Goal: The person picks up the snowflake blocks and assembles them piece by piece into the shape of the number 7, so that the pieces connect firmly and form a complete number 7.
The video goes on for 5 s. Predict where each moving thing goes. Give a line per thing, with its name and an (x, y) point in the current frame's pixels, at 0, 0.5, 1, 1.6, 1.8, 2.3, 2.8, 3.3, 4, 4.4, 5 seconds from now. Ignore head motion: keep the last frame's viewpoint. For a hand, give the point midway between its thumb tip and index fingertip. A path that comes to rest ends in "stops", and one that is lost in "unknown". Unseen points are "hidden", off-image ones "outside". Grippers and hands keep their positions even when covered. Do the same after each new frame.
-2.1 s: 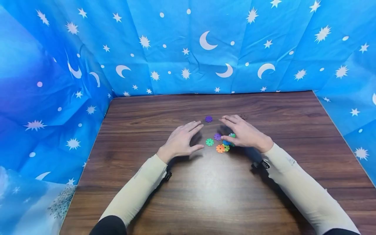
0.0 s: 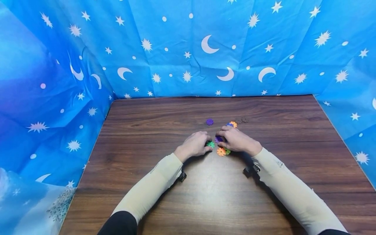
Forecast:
green snowflake block: (211, 145) (211, 145) (211, 144) (210, 145) (211, 145) (210, 145) (210, 145) (208, 144) (205, 140) (206, 138) (205, 136)
light purple snowflake block: (219, 139) (219, 139) (218, 139) (219, 139) (218, 140) (218, 139) (219, 139) (218, 139) (216, 137) (215, 134) (213, 132)
left hand: (214, 146) (214, 147) (211, 146) (211, 144) (211, 144) (212, 145) (211, 145) (209, 143) (208, 138) stops
right hand: (219, 140) (220, 140) (220, 140) (220, 140) (220, 140) (220, 140) (220, 140) (220, 138) (219, 135) (219, 131) (216, 129)

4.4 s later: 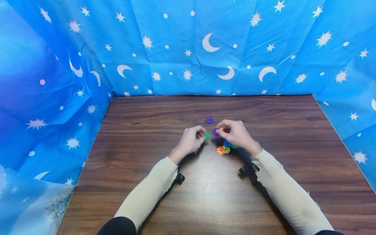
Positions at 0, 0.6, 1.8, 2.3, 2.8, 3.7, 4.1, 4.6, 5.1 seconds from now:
green snowflake block: (207, 136) (205, 135) (206, 134) (207, 134) (207, 134) (203, 133) (202, 132) stops
light purple snowflake block: (216, 133) (213, 131) (211, 132) (210, 132) (210, 133) (209, 131) (207, 131) stops
right hand: (219, 130) (217, 128) (214, 129) (213, 130) (214, 130) (213, 122) (213, 119) stops

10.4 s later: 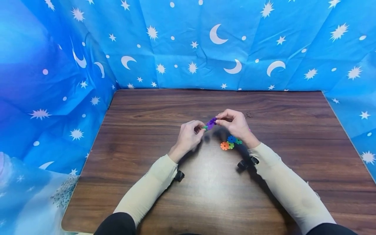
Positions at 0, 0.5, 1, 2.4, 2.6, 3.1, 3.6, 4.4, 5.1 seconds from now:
green snowflake block: (205, 127) (206, 128) (206, 127) (201, 132) (202, 132) (204, 135) (204, 139) stops
light purple snowflake block: (210, 125) (211, 125) (211, 125) (204, 127) (204, 127) (205, 128) (205, 133) stops
dark purple snowflake block: (213, 121) (216, 121) (216, 120) (205, 121) (206, 121) (206, 122) (207, 126) stops
dark blue snowflake block: hidden hidden hidden (234, 121) (234, 121) (233, 121) (230, 121) (227, 118) (218, 118)
left hand: (207, 128) (208, 128) (207, 128) (208, 125) (208, 124) (210, 121) (208, 125) stops
right hand: (218, 120) (221, 118) (226, 115) (238, 119) (236, 121) (237, 120) (234, 120) (231, 116) (223, 116)

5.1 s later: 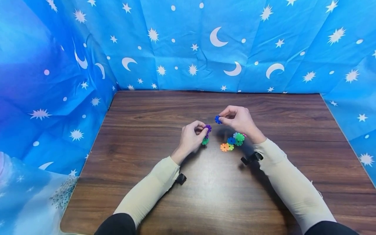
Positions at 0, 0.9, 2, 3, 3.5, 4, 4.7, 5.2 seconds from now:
dark blue snowflake block: (218, 120) (211, 122) (209, 125) stops
right hand: (222, 118) (215, 121) (213, 123) (212, 125) (213, 122) (217, 119) (230, 114) (237, 117)

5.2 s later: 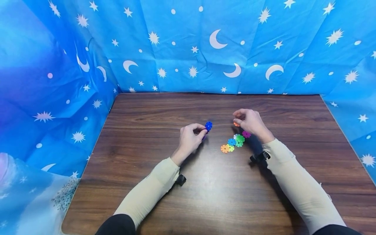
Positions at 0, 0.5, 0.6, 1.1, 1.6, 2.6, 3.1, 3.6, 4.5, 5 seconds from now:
orange snowflake block: (237, 123) (237, 122) (237, 122) (236, 122) (237, 122) (235, 123) (228, 122) (223, 120) (214, 121) (213, 122)
right hand: (237, 118) (237, 121) (238, 122) (239, 122) (239, 122) (238, 122) (232, 119) (226, 118) (218, 118) (217, 118)

